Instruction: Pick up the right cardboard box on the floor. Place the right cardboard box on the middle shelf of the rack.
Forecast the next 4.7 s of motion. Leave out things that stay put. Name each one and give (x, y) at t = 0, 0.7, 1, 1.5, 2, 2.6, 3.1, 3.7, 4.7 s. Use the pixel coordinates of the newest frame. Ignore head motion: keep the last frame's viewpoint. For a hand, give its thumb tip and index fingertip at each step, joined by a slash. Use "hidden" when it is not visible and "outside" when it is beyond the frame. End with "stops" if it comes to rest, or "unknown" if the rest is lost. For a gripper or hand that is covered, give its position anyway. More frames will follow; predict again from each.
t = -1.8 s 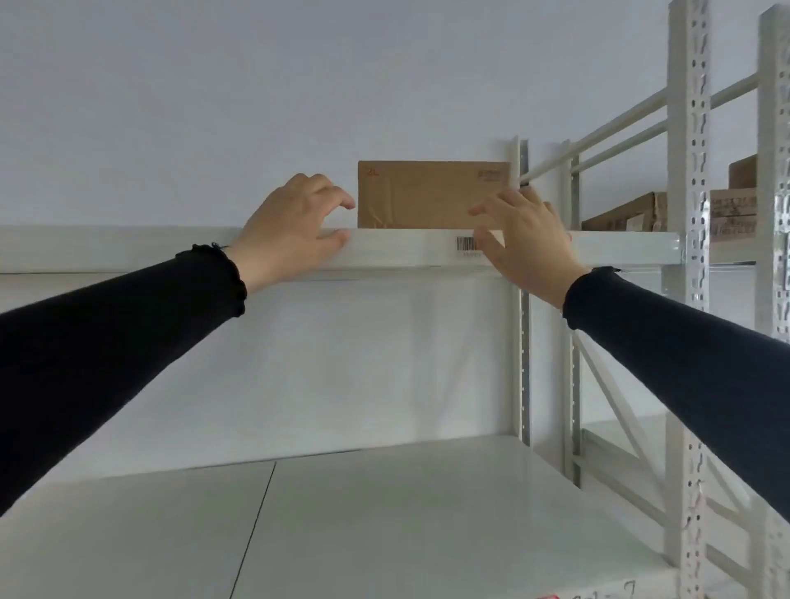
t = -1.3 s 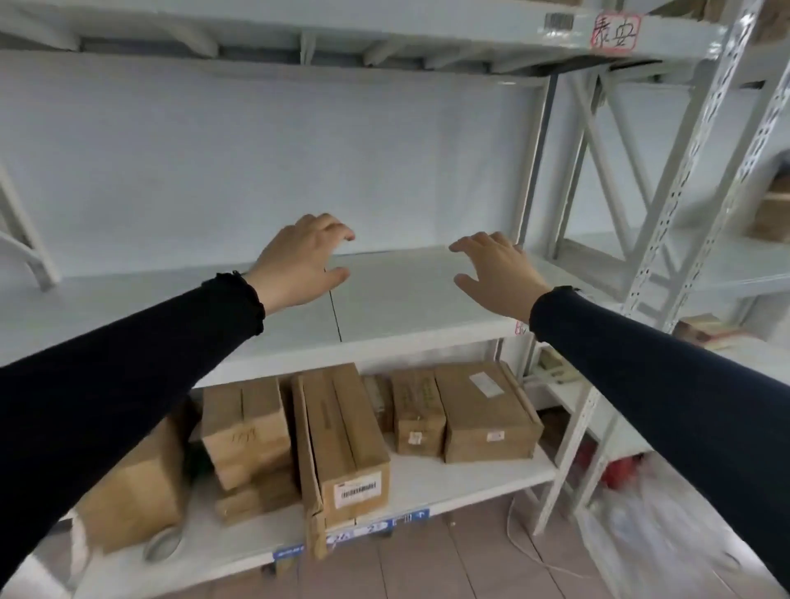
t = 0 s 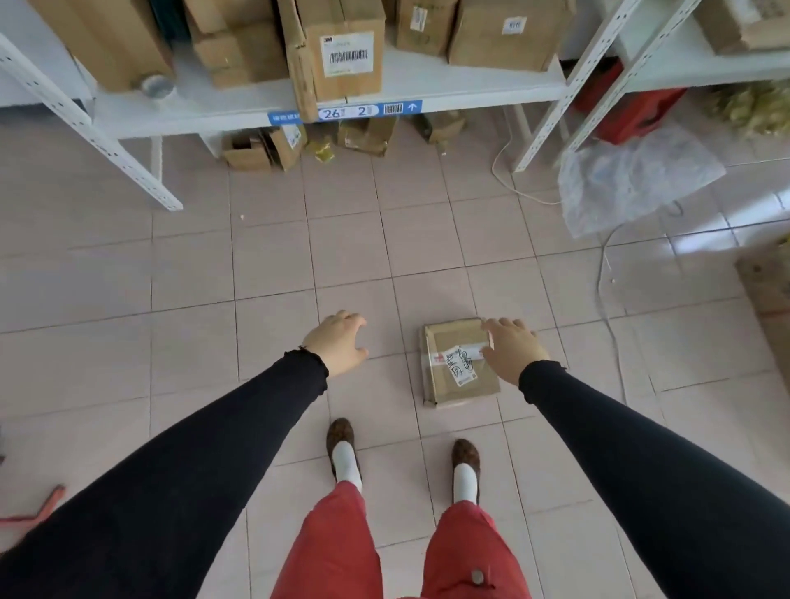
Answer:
worn cardboard box with red-and-white tape: (459, 361) (459, 361) (459, 361) (464, 356) (528, 242) outside outside outside outside
left hand: (364, 348)/(361, 322) (452, 414)/(437, 398) (443, 395)/(421, 385) (449, 381)/(433, 380) (502, 280)/(468, 273) outside outside outside outside
right hand: (491, 346)/(485, 326) (537, 394)/(531, 381) (517, 387)/(511, 377) (515, 382)/(504, 380) (623, 289)/(602, 286) outside outside outside outside

